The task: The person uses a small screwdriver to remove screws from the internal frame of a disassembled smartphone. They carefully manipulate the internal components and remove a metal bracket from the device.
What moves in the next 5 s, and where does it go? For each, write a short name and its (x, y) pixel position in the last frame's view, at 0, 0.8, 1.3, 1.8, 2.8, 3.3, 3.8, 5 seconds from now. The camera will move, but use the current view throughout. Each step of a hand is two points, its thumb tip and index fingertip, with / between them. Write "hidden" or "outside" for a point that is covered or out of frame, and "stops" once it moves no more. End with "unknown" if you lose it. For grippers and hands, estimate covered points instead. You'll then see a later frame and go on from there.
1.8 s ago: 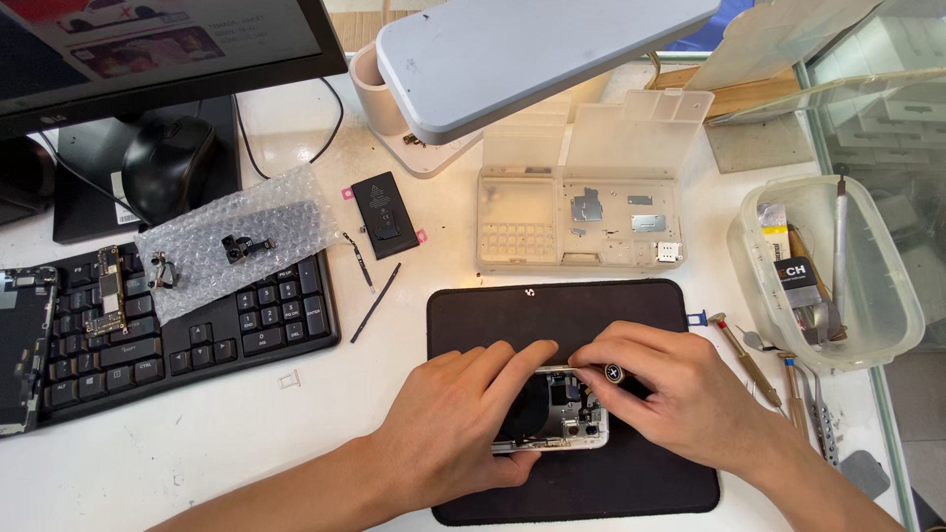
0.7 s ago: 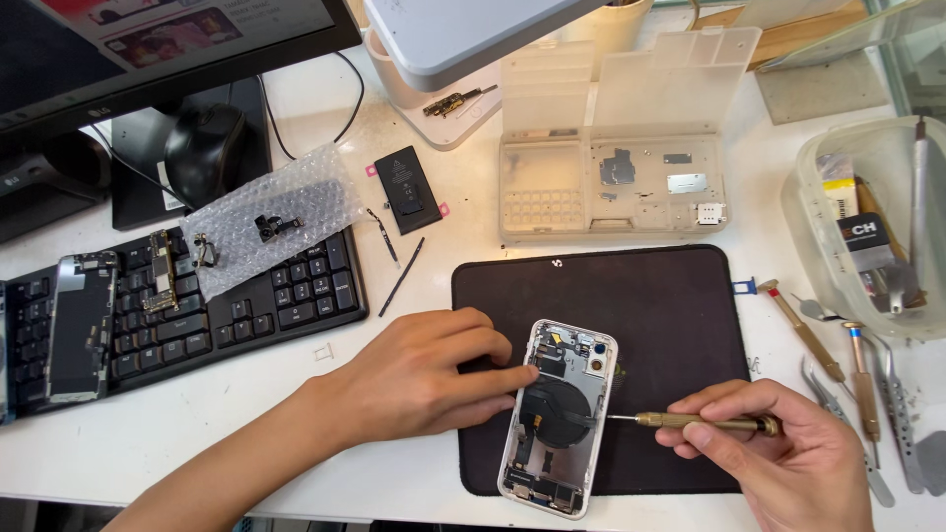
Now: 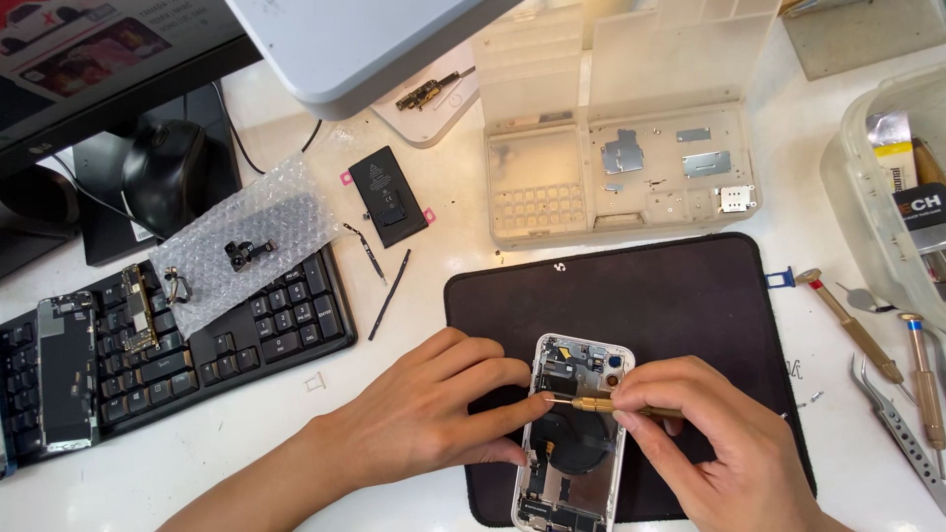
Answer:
brass precision screwdriver with black cap: (624, 406) (613, 419) (614, 420) (613, 424) (620, 411) (619, 412) (619, 409) (622, 390)
left hand: (519, 471)/(542, 409) (528, 478)/(545, 351) (529, 478)/(545, 352) (533, 478)/(544, 352) (535, 485)/(539, 357) (535, 484)/(540, 365) (537, 485)/(539, 366) (536, 488)/(539, 338)
right hand: (628, 421)/(625, 398) (616, 436)/(612, 416) (613, 436)/(609, 416) (614, 436)/(608, 411) (631, 423)/(628, 405) (633, 423)/(626, 406) (627, 419)/(620, 402) (624, 402)/(624, 380)

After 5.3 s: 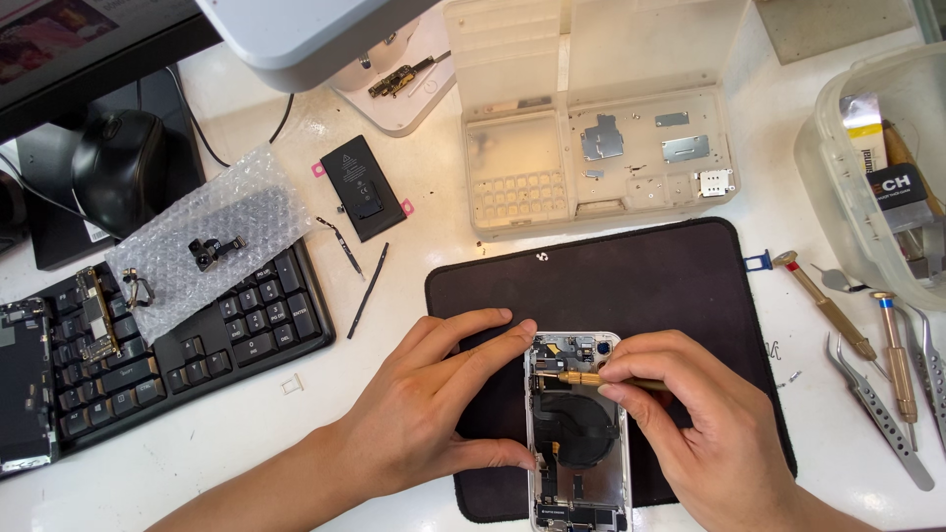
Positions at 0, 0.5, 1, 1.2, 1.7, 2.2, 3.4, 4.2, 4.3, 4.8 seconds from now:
opened white smartphone housing: (578, 436) (578, 440) (578, 441) (576, 442) (564, 422) (531, 456) (541, 462) (540, 464) stops
brass precision screwdriver with black cap: (609, 381) (608, 383) (612, 383) (674, 386) (786, 399) (771, 388) (776, 402) stops
left hand: (525, 482)/(526, 333) (527, 479)/(524, 332) (525, 484)/(523, 327) (527, 477)/(508, 307) (613, 505)/(499, 376) (486, 508)/(506, 405) (549, 507)/(545, 419) (550, 513)/(551, 413) (556, 516)/(562, 420) (564, 514)/(566, 421)
right hand: (610, 394)/(609, 370) (606, 388)/(600, 366) (615, 398)/(616, 371) (679, 397)/(686, 373) (771, 397)/(804, 409) (746, 388)/(765, 360) (608, 492)/(637, 429) (605, 494)/(632, 436) stops

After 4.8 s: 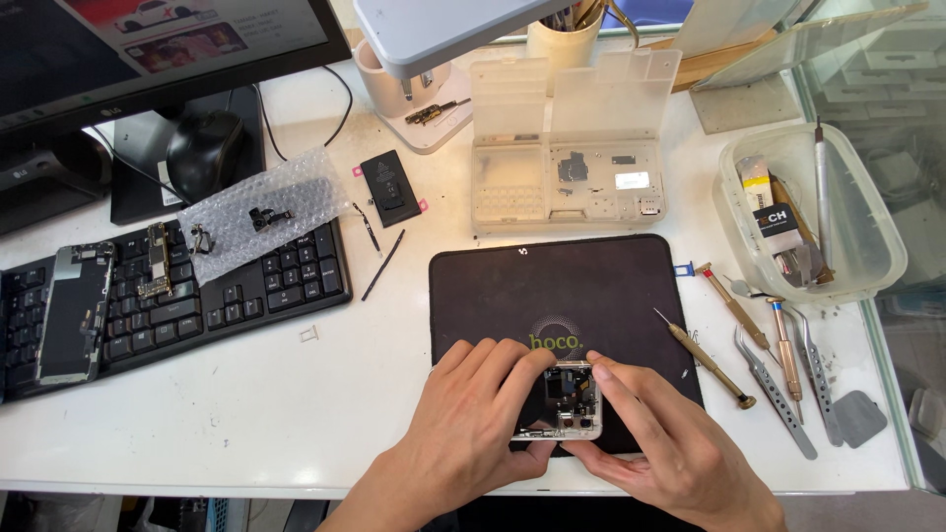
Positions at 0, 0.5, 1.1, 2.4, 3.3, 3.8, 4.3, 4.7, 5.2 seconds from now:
left hand: (541, 449)/(549, 359) (548, 467)/(528, 351) (523, 385)/(521, 378) (529, 389)/(527, 371) (532, 384)/(519, 379) (535, 386)/(519, 379) (532, 382)/(517, 378) (531, 382)/(515, 375) (523, 386)/(502, 371)
right hand: (573, 437)/(603, 360) (570, 440)/(604, 356) (567, 453)/(598, 360) (556, 384)/(558, 365) (564, 394)/(562, 368) (567, 396)/(560, 365) (570, 397)/(560, 370) (569, 390)/(557, 366) (567, 386)/(551, 364)

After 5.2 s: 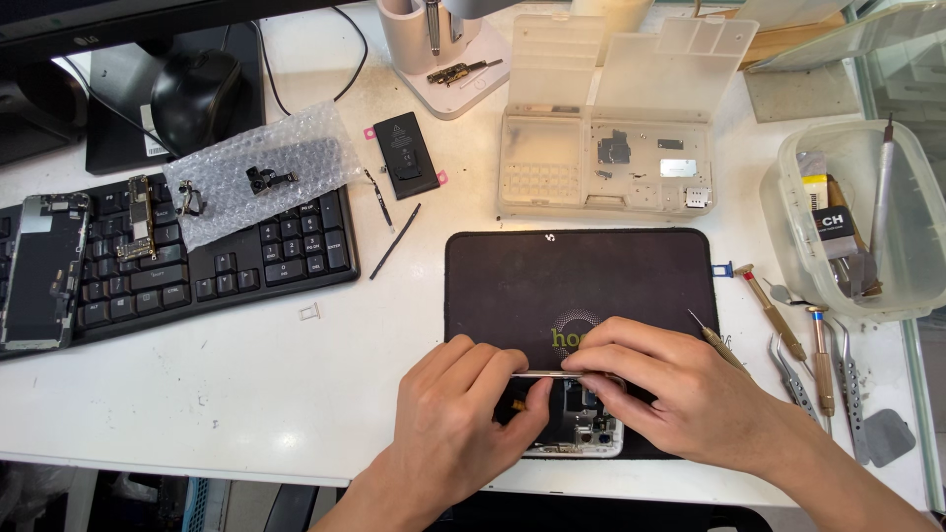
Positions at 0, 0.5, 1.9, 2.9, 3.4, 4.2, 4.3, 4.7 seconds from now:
opened white smartphone housing: (540, 414) (538, 418) (539, 419) (546, 394) (555, 386) (561, 391) stops
brass precision screwdriver with black cap: (726, 350) (726, 350) (726, 350) (726, 350) (726, 350) (654, 422) (639, 415) (609, 413)
left hand: (542, 386)/(522, 369) (544, 393)/(518, 400) (549, 393)/(523, 397) (549, 469)/(529, 353) (548, 444)/(521, 358) (560, 447)/(522, 349) stops
right hand: (588, 388)/(573, 364) (584, 394)/(558, 369) (584, 391)/(564, 378) (586, 358)/(569, 346) (755, 364)/(770, 348) (664, 430)/(690, 420) (645, 419)/(669, 411) (622, 425)/(641, 413)

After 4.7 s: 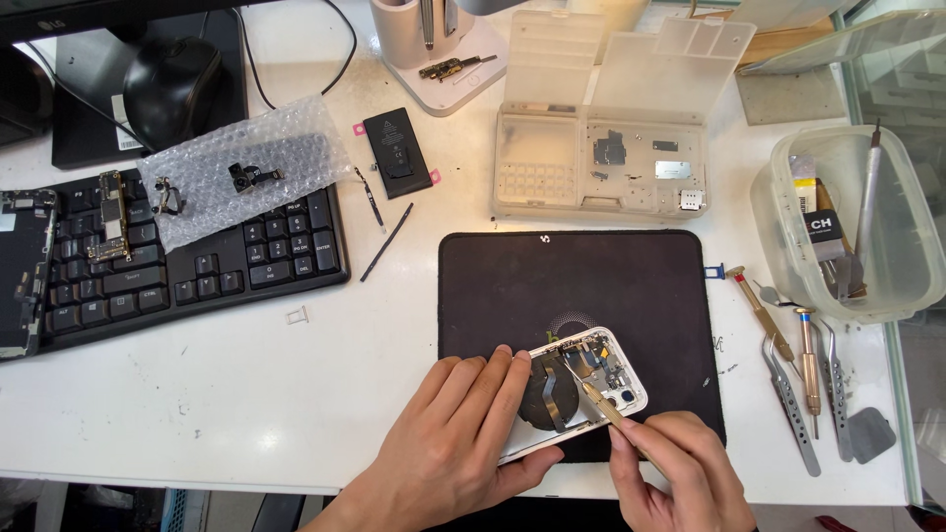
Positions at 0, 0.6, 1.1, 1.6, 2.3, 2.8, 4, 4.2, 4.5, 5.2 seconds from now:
opened white smartphone housing: (556, 396) (546, 394) (540, 405) (549, 418) (543, 417) (543, 418) (550, 408) stops
brass precision screwdriver with black cap: (621, 423) (663, 418) (762, 415) (734, 388) (686, 404) (684, 420) (704, 467) (598, 441) (566, 418) (556, 420)
left hand: (555, 454)/(515, 357) (548, 459)/(520, 362) (511, 456)/(525, 361) (515, 458)/(533, 383) (514, 466)/(518, 372) (519, 469)/(523, 376) (544, 468)/(511, 350) stops
right hand: (615, 426)/(634, 414) (651, 426)/(671, 416) (750, 418)/(740, 414) (628, 396)/(619, 373) (622, 392)/(606, 373) (626, 394)/(605, 369) (664, 446)/(697, 421) (598, 449)/(610, 444) (584, 453)/(585, 440) (576, 454)/(573, 434)

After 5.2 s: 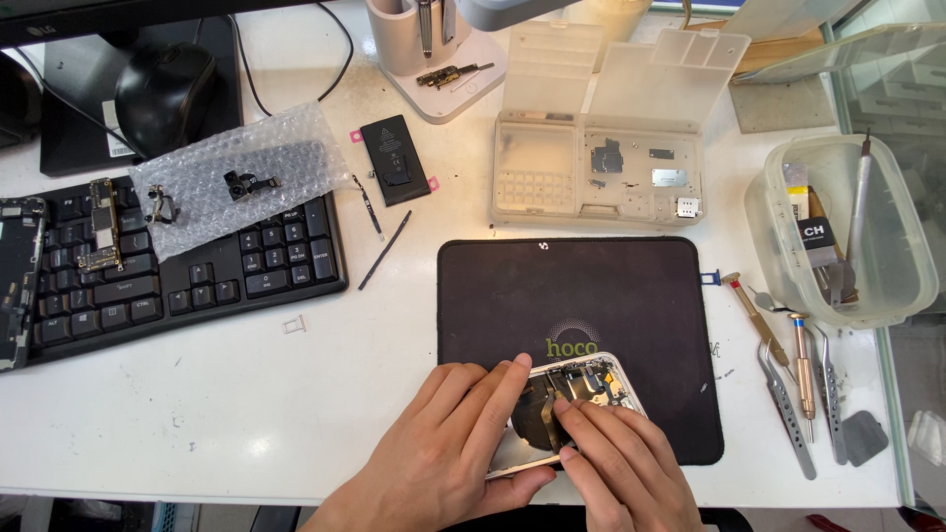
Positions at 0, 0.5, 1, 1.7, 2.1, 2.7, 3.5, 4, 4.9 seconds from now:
left hand: (550, 472)/(517, 362) (541, 474)/(517, 366) (544, 483)/(521, 426) (538, 483)/(517, 432) (539, 486)/(513, 437) (535, 488)/(516, 431) (515, 473)/(519, 357) (523, 476)/(540, 363) (529, 461)/(538, 356)
right hand: (578, 460)/(575, 440) (551, 471)/(552, 435) (556, 464)/(554, 427) (550, 472)/(545, 438) (553, 473)/(548, 436) (556, 470)/(547, 437) (546, 473)/(528, 453) (540, 479)/(531, 455) (549, 452)/(543, 442)

